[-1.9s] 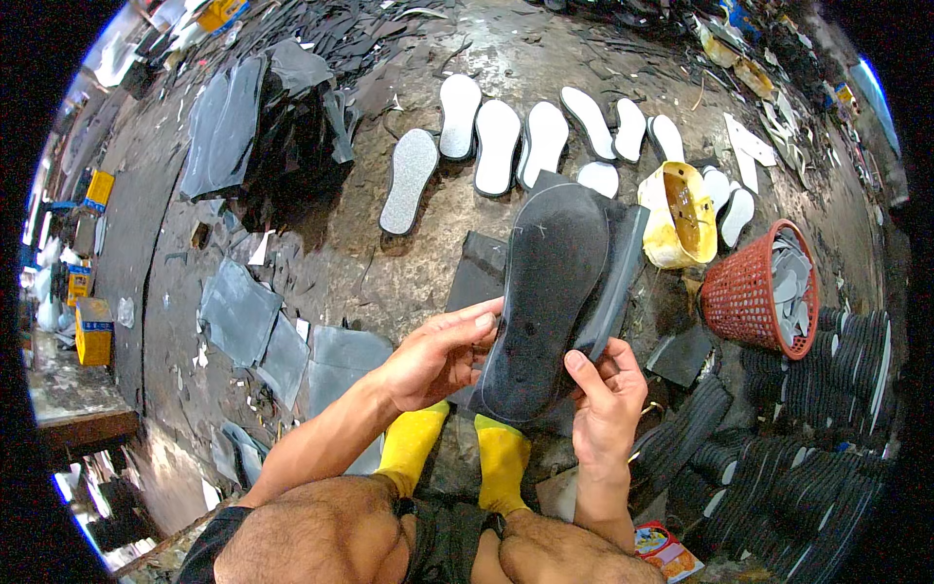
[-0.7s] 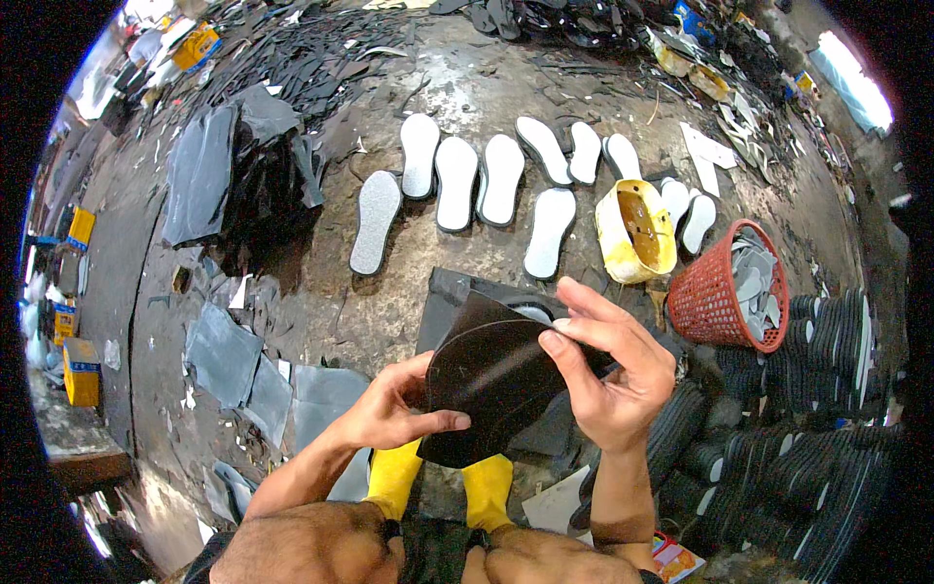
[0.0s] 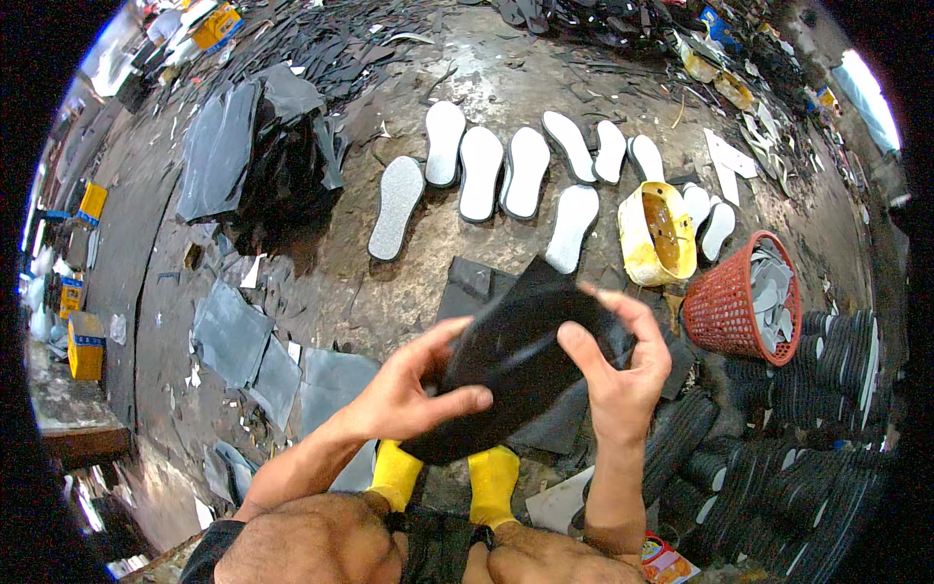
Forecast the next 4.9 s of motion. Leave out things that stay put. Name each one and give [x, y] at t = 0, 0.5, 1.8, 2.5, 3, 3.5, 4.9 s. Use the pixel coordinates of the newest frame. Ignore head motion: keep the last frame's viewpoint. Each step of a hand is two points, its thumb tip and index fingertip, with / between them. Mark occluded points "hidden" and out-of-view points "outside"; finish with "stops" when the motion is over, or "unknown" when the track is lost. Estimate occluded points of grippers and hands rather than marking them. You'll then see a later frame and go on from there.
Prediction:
black rubber sheet with sole attached: [511, 365] [508, 397] [484, 321] [492, 357] [490, 352] [467, 394] [474, 383]
left hand: [488, 403]/[489, 323] [476, 422]/[498, 339] [464, 382]/[467, 333] [462, 390]/[462, 358] [498, 368]/[498, 323] [488, 367]/[482, 322] [485, 388]/[484, 324]
right hand: [569, 331]/[596, 291] [561, 350]/[570, 332] [519, 363]/[526, 350] [557, 353]/[567, 343] [531, 322]/[535, 310] [526, 361]/[534, 347] [543, 336]/[557, 328]

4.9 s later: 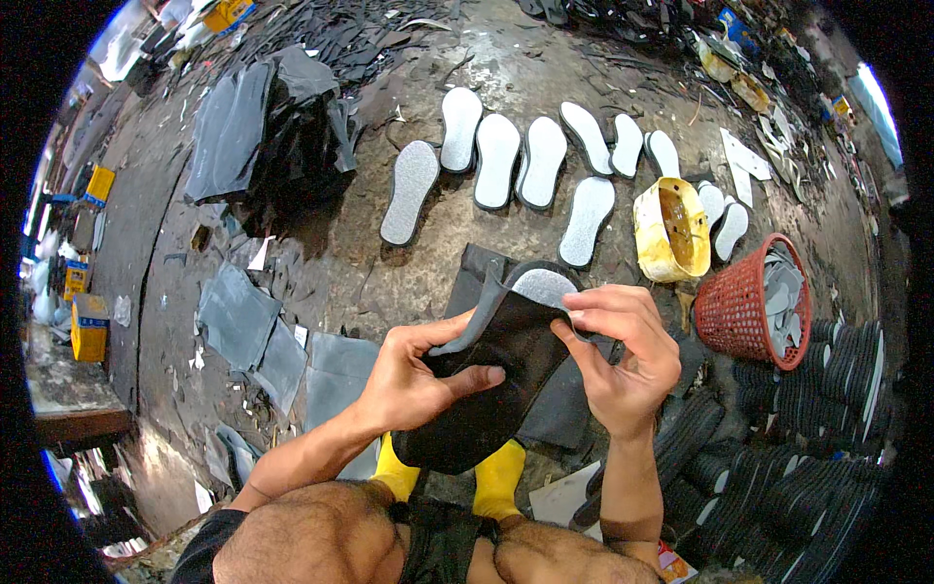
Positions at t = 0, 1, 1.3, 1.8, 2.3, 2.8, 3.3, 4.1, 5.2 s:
black rubber sheet with sole attached: [489, 372] [495, 352] [503, 359] [494, 360] [488, 377] [494, 384] [498, 406] [514, 368] [513, 363]
left hand: [500, 378]/[500, 312] [466, 316]/[475, 325] [469, 347]/[444, 247] [471, 357]/[459, 273] [453, 362]/[455, 291] [481, 375]/[480, 354] [477, 349]/[486, 345] [455, 394]/[460, 356] [504, 379]/[520, 343]
right hand: [561, 327]/[577, 319] [521, 351]/[539, 308] [520, 368]/[533, 310] [517, 376]/[539, 331] [515, 370]/[528, 344] [515, 384]/[528, 370] [507, 363]/[511, 357] [459, 365]/[465, 320] [514, 371]/[526, 331]

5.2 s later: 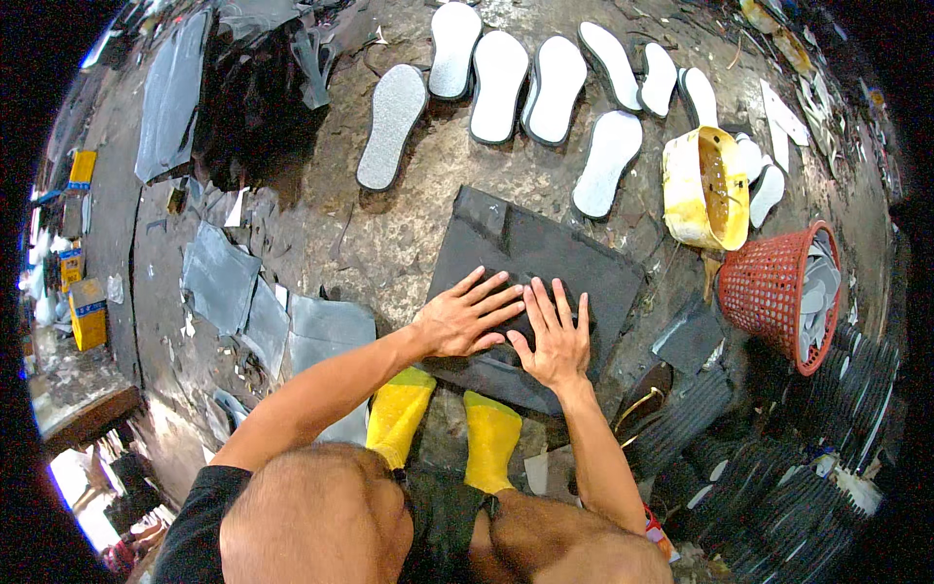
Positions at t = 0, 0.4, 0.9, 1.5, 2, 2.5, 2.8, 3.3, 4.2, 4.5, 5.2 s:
black rubber sheet with sole attached: [514, 324] [518, 327] [533, 336] [300, 52] [185, 88] stops
gray-black rubber sheet with sole outlines: [331, 343] [331, 343] [331, 343] [331, 343] [332, 362] [326, 370] [380, 357] [535, 342] [518, 310] stops
left hand: [502, 341]/[522, 300] [456, 315]/[439, 280] [409, 336]/[430, 306] [176, 209]/[201, 192] [317, 371]/[307, 366] [345, 423]/[344, 393] [338, 373]/[341, 352] [417, 303]/[444, 261] [430, 325]/[425, 294] [425, 335]/[421, 310] [425, 329]/[421, 302]
right hand: [514, 333]/[530, 288] [601, 323]/[611, 316] [661, 349]/[653, 328] [633, 292]/[643, 249] [394, 349]/[390, 327] [376, 424]/[369, 414] [437, 348]/[426, 338] [590, 326]/[586, 299] [730, 252]/[748, 237] [702, 87]/[708, 80] [539, 109]/[581, 81]

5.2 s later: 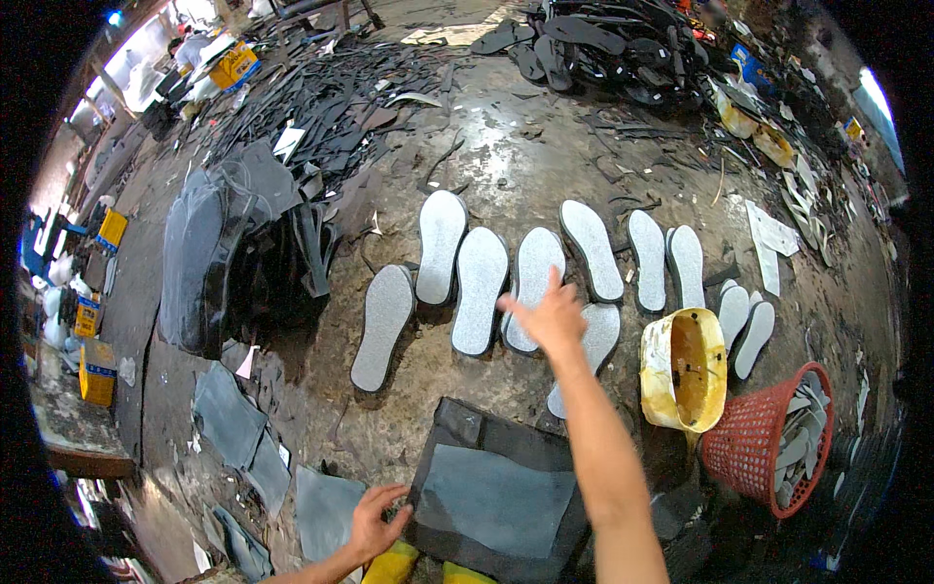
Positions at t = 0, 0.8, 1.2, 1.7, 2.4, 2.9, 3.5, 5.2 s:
gray-black rubber sheet with sole outlines: [493, 501] [493, 501] [493, 501] [493, 501] [495, 505] [506, 483] [481, 524] [481, 524]
black and white sole with sticker: [536, 282] [567, 269] [658, 276] [548, 485] [654, 512] [662, 519] [520, 513] [496, 527]
left hand: [410, 509]/[407, 487] [535, 369]/[522, 354] [526, 364]/[547, 355] [421, 509]/[443, 470] [479, 531]/[485, 505] [493, 478]/[500, 472] [436, 478]/[449, 471] [465, 528]/[478, 509]
right hand: [521, 306]/[563, 269] [554, 276]/[565, 285] [623, 349]/[648, 267] [701, 534]/[707, 456] [713, 541]/[727, 520] [723, 561]/[734, 542] [617, 524]/[615, 508] [600, 537]/[606, 526]

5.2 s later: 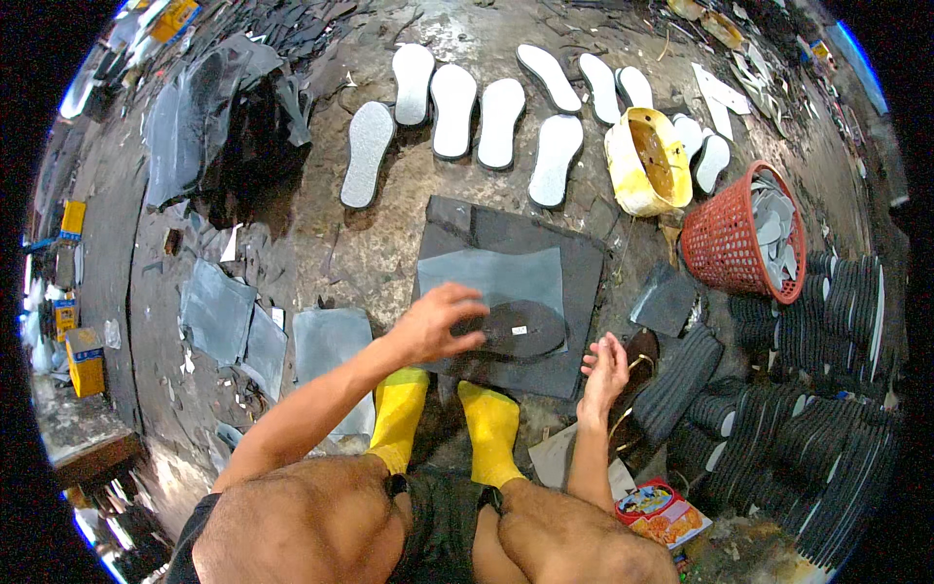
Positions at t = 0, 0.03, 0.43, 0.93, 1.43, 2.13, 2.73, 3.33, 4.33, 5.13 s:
gray-black rubber sheet with sole outlines: [490, 292] [489, 292] [475, 294] [530, 255] [513, 302] [518, 342] [529, 330] [499, 298] [497, 289] [497, 289]
black and white sole with sticker: [504, 328] [503, 327] [477, 315] hidden hidden hidden hidden [488, 262] [496, 261] [496, 261]
left hand: [472, 340]/[482, 313] [473, 343]/[484, 315] [436, 340]/[448, 311] [451, 282]/[476, 270] [487, 369]/[504, 309] [475, 386]/[495, 334] [482, 278]/[476, 243] [462, 285]/[461, 287] [402, 328]/[394, 304] [382, 333]/[376, 306]
right hand: [607, 339]/[609, 332] [603, 340]/[604, 332] [617, 341]/[621, 331] [547, 307]/[572, 268] [574, 262]/[610, 207] [578, 270]/[591, 256] [583, 319]/[597, 287] [542, 253]/[551, 229] [445, 126]/[466, 96] [637, 135]/[667, 117]

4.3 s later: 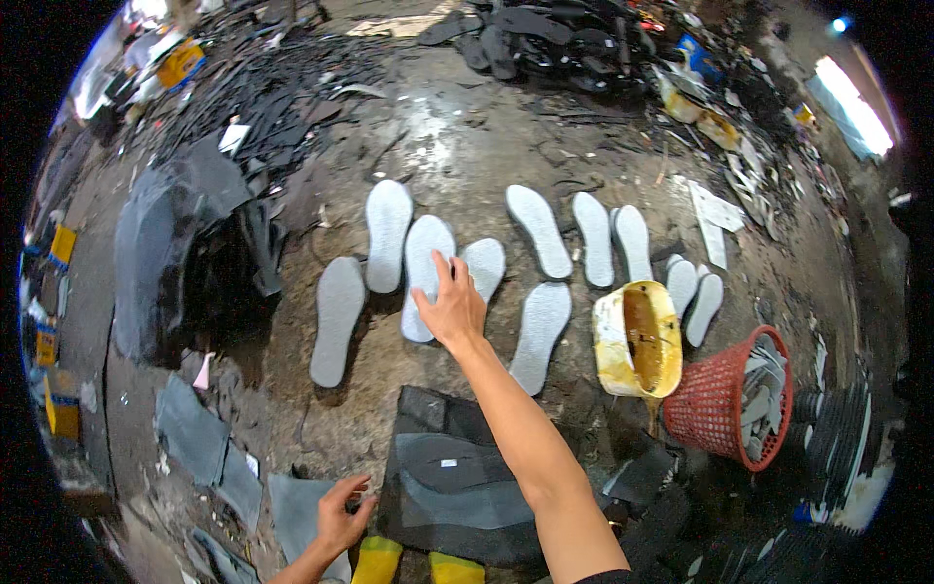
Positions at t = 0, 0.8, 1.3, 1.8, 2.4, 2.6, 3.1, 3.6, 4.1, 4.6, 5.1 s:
gray-black rubber sheet with sole outlines: [460, 485] [460, 485] [460, 485] [460, 485] [460, 485] [460, 485] [460, 485] [470, 485] [469, 535] [526, 543] [502, 557]
black and white sole with sticker: [457, 463] [457, 463] [457, 463] [457, 463] [457, 463] [457, 463] [457, 463] [457, 463] [495, 467] hidden hidden
plain black and white sole: [632, 242] [632, 234] [653, 229] [614, 331] [496, 493] [479, 493] [477, 497] [484, 499] [458, 521] hidden hidden
left hand: [375, 500]/[367, 478] [355, 505]/[349, 479] [356, 509]/[347, 484] [406, 462]/[415, 423] [418, 489]/[428, 478] [411, 491]/[404, 470] [408, 495]/[401, 481] [458, 517]/[470, 500] [448, 509]/[466, 497] [457, 552]/[465, 506] [439, 555]/[464, 520]
right hand: [421, 291]/[446, 255] [628, 281]/[660, 254] [646, 224]/[640, 236] [566, 382]/[574, 301] [575, 473]/[580, 447] [543, 487]/[560, 463] [539, 491]/[551, 477] [539, 486]/[555, 477] [563, 522]/[560, 489] [566, 547]/[629, 494] [552, 554]/[591, 492]

